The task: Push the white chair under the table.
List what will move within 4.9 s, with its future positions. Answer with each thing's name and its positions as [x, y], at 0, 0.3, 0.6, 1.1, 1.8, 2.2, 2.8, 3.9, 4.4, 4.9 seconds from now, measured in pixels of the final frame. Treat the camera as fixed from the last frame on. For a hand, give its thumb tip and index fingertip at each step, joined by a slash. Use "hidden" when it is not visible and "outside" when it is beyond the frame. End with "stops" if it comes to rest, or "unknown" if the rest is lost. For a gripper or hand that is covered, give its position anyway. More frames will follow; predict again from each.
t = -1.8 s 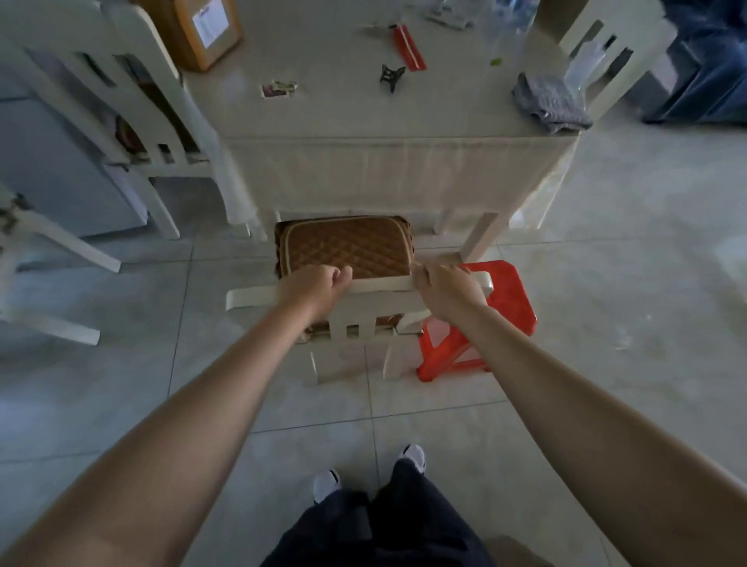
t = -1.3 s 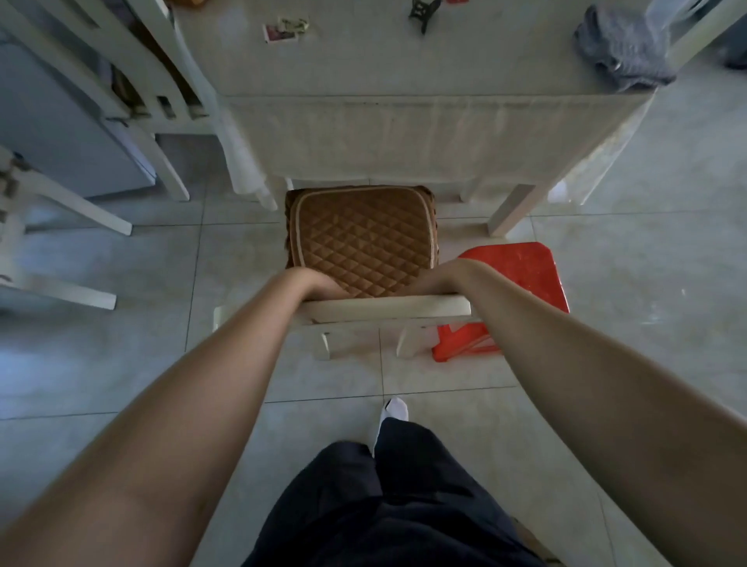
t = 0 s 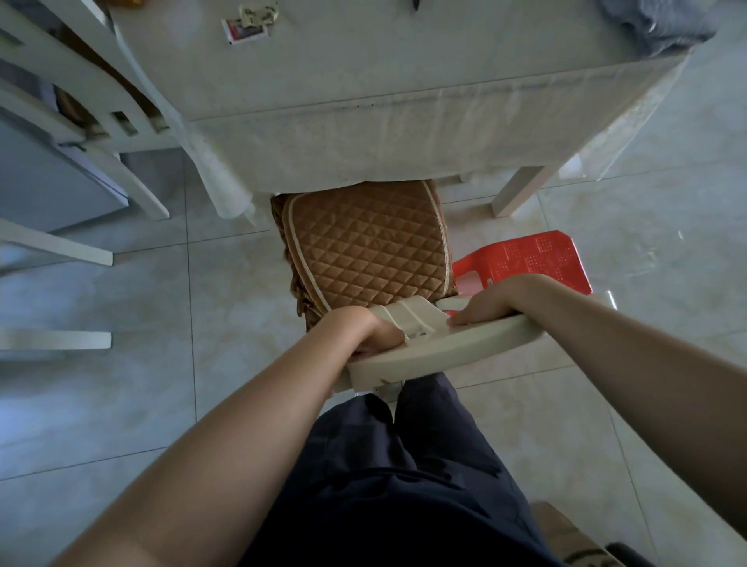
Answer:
white chair with brown cushion: [394, 310] [403, 304] [406, 292] [397, 292] [380, 256] [377, 258] [368, 215] [369, 195] [361, 165] [364, 162]
left hand: [408, 341]/[376, 348] [424, 324]/[385, 332] [415, 299]/[376, 305] [399, 306]/[360, 324] [365, 228]/[335, 249] [356, 223]/[321, 238] [344, 160]/[321, 192] [331, 118]/[311, 105] [326, 85]/[305, 70] [348, 87]/[350, 41]
right hand: [443, 323]/[475, 332] [461, 309]/[488, 324] [457, 285]/[483, 293] [440, 296]/[460, 298] [402, 221]/[433, 236] [397, 216]/[422, 227] [389, 155]/[398, 158] [353, 108]/[365, 99] [346, 88]/[357, 71] [404, 84]/[400, 60]

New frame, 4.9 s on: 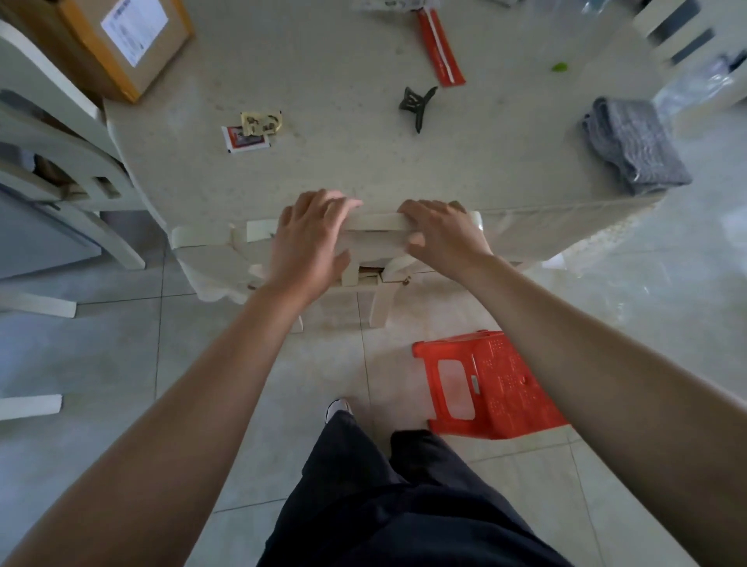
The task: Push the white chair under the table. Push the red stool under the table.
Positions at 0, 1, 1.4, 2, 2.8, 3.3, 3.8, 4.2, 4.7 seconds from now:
white chair with brown cushion: [356, 251] [365, 283] stops
red plastic stool: [493, 386] [493, 386] [510, 385] [501, 383] [467, 306] [468, 298] [464, 299] [449, 293] [437, 290]
left hand: [348, 249]/[354, 208] [546, 403]/[535, 390] [506, 396]/[490, 393] [497, 373]/[481, 381] [452, 314]/[436, 304] [458, 298]/[442, 294] [454, 292]/[441, 298] [444, 291]/[430, 289] [428, 266]/[407, 268]
right hand: [406, 243]/[403, 218] [580, 395]/[576, 385] [563, 387]/[571, 370] [555, 381]/[560, 360] [529, 316]/[530, 295] [521, 288]/[523, 269] [516, 280]/[517, 292] [498, 269]/[505, 262] [489, 271]/[491, 260]

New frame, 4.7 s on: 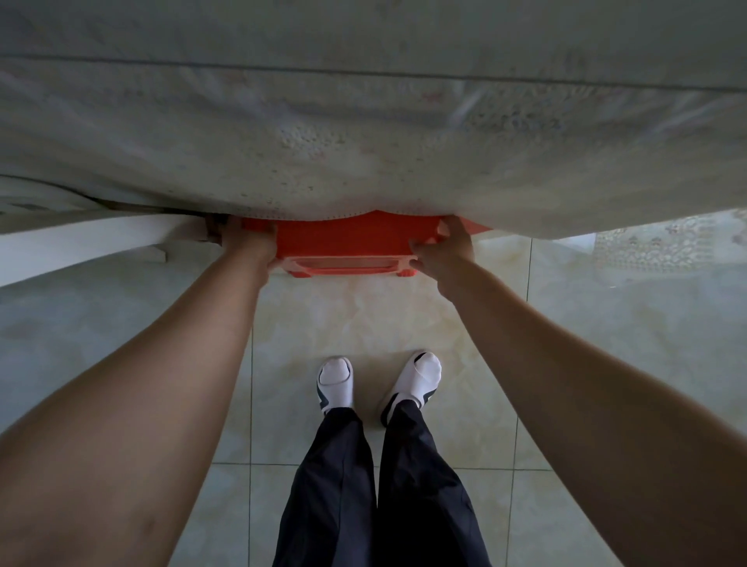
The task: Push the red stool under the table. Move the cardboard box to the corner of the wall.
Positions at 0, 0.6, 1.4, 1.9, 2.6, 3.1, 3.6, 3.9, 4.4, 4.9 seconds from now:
left hand: [277, 214]/[245, 208] [286, 264]/[295, 263] [405, 509]/[406, 491] outside outside outside outside outside outside outside
right hand: [413, 243]/[430, 217] [437, 244]/[437, 227] outside/[516, 554] outside outside outside outside outside outside outside

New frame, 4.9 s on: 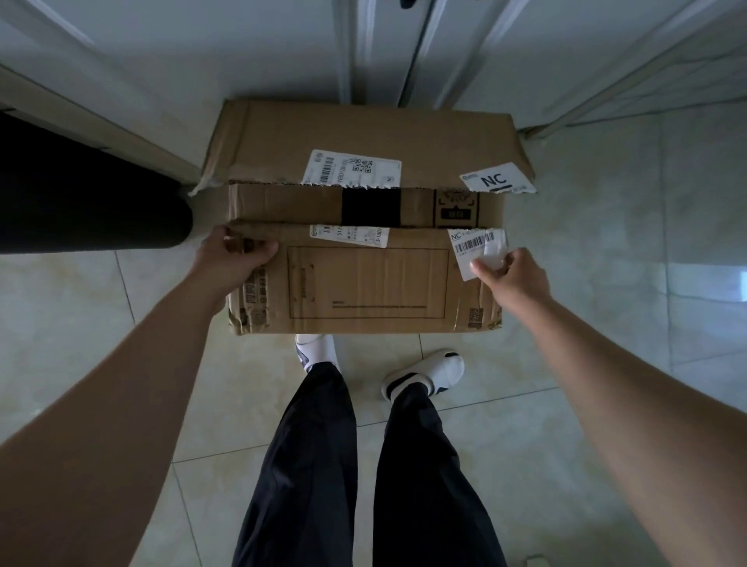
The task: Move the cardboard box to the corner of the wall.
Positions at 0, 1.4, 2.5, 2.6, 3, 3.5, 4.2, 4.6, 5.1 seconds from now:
large cardboard box with labels: [366, 220] [663, 209] outside outside outside outside outside outside outside
left hand: [283, 239]/[251, 228] [630, 195]/[586, 171] outside outside outside outside outside outside outside
right hand: [474, 260]/[503, 263] [745, 286]/[740, 306] outside outside outside outside outside outside outside

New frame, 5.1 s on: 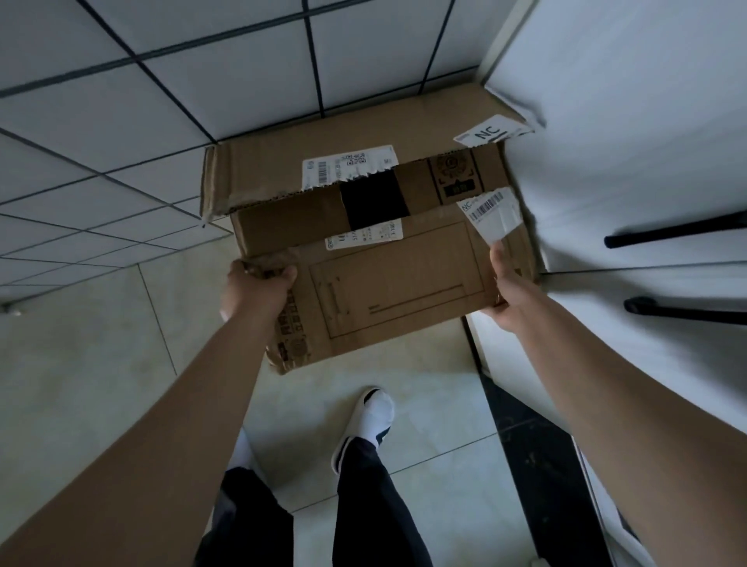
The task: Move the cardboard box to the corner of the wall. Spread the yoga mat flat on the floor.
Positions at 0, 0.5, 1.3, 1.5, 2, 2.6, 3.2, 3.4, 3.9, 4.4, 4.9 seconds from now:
large cardboard box with labels: [373, 228] [380, 228] [324, 257] [324, 257] [324, 257] hidden hidden hidden hidden hidden hidden
left hand: [294, 265]/[260, 262] [299, 269]/[265, 271] outside outside outside unknown
right hand: [491, 241]/[483, 272] [487, 243]/[486, 276] [140, 438]/[160, 434] outside outside unknown

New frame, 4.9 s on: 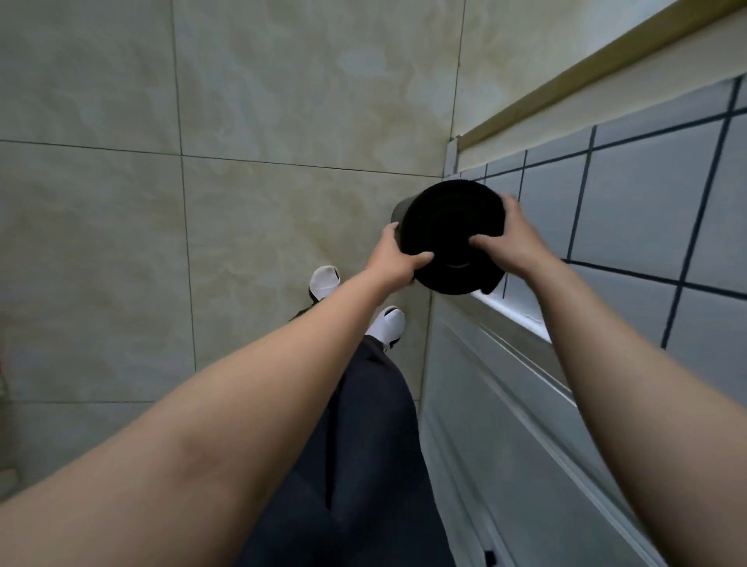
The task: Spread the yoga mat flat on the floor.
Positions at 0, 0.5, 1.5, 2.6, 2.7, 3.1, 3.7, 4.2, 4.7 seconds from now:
black yoga mat: [451, 236] [339, 236] [202, 317] [206, 269] [210, 264] [230, 261] [203, 279] [203, 287] [199, 316]
left hand: [430, 254]/[398, 225] [343, 284]/[304, 253] [83, 410]/[60, 390] [57, 308]/[51, 303] [66, 293]/[49, 288] [118, 316]/[99, 305] [177, 379]/[152, 376] [172, 377]/[130, 386] [146, 430]/[131, 428]
right hand: [473, 237]/[492, 193] [346, 237]/[350, 212] [195, 414]/[169, 366] [159, 286]/[161, 274] [161, 273]/[142, 260] [162, 287]/[174, 279] [132, 368]/[124, 326] [132, 344]/[143, 327] [136, 388]/[149, 387]

